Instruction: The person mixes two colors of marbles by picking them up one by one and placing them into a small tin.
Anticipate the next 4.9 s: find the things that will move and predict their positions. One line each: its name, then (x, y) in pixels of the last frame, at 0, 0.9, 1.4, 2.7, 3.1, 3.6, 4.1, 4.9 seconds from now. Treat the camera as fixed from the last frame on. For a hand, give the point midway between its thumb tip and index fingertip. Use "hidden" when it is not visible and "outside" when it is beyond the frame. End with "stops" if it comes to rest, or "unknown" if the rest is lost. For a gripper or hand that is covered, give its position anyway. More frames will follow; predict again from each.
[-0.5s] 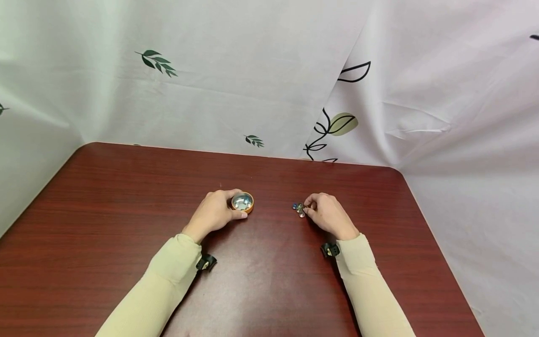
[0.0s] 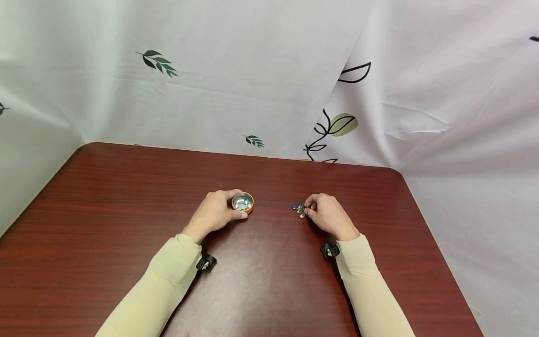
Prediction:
clear glass marble: (305, 208) (306, 207) (306, 206) (303, 202) (301, 200) (295, 198) (286, 198) (269, 200)
right hand: (303, 211) (304, 209) (304, 208) (300, 205) (298, 202) (292, 202) (283, 201) (264, 204)

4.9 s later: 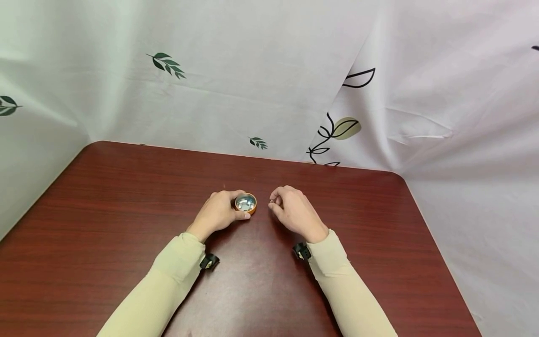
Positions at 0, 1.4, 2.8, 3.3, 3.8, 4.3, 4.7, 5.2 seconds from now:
clear glass marble: (272, 201) (255, 203) (250, 203) (249, 203) (248, 204) hidden hidden hidden
right hand: (268, 205) (250, 206) (245, 205) (244, 206) (244, 206) (245, 205) (248, 204) (257, 205)

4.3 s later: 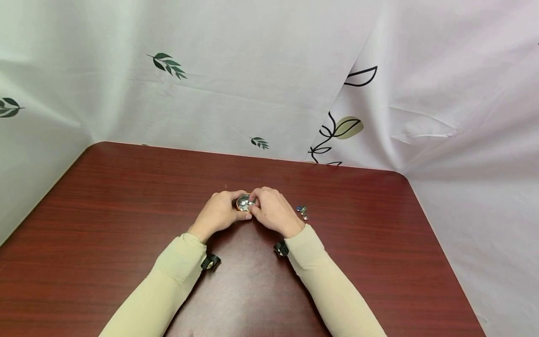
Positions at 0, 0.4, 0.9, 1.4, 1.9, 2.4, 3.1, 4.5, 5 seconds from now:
right hand: (246, 205) (249, 204) (258, 205) (274, 203) (287, 203) (300, 206) (306, 212) (302, 220) (302, 221)

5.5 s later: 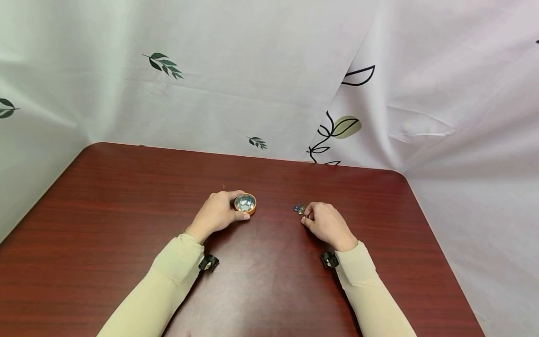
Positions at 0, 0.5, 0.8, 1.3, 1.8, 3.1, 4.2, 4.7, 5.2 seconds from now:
clear glass marble: (304, 216) (305, 216) (304, 215) (304, 215) (305, 213) (290, 206) (272, 204) (264, 203) (258, 202)
right hand: (301, 221) (303, 220) (303, 220) (303, 219) (303, 218) (287, 211) (268, 208) (259, 207) (252, 206)

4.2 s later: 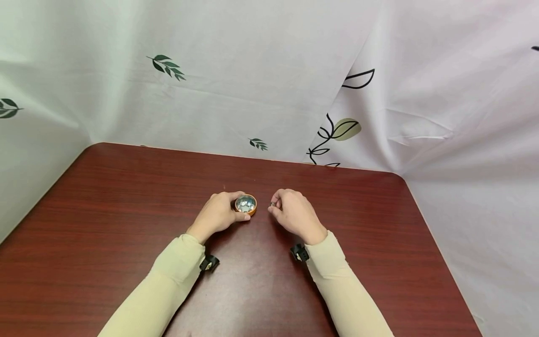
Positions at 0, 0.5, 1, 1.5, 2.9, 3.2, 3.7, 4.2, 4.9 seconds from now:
clear glass marble: (272, 205) (264, 203) (258, 203) (255, 203) (251, 204) (251, 203) hidden hidden hidden
right hand: (268, 209) (260, 208) (253, 206) (249, 206) (246, 207) (246, 206) (247, 206) (253, 206) (261, 206)

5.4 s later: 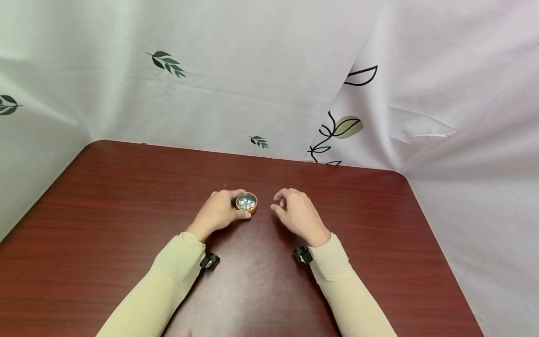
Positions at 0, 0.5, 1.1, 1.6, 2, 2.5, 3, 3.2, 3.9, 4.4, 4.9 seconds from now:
right hand: (270, 206) (279, 204) (291, 202) (297, 205) (301, 204) (302, 206) stops

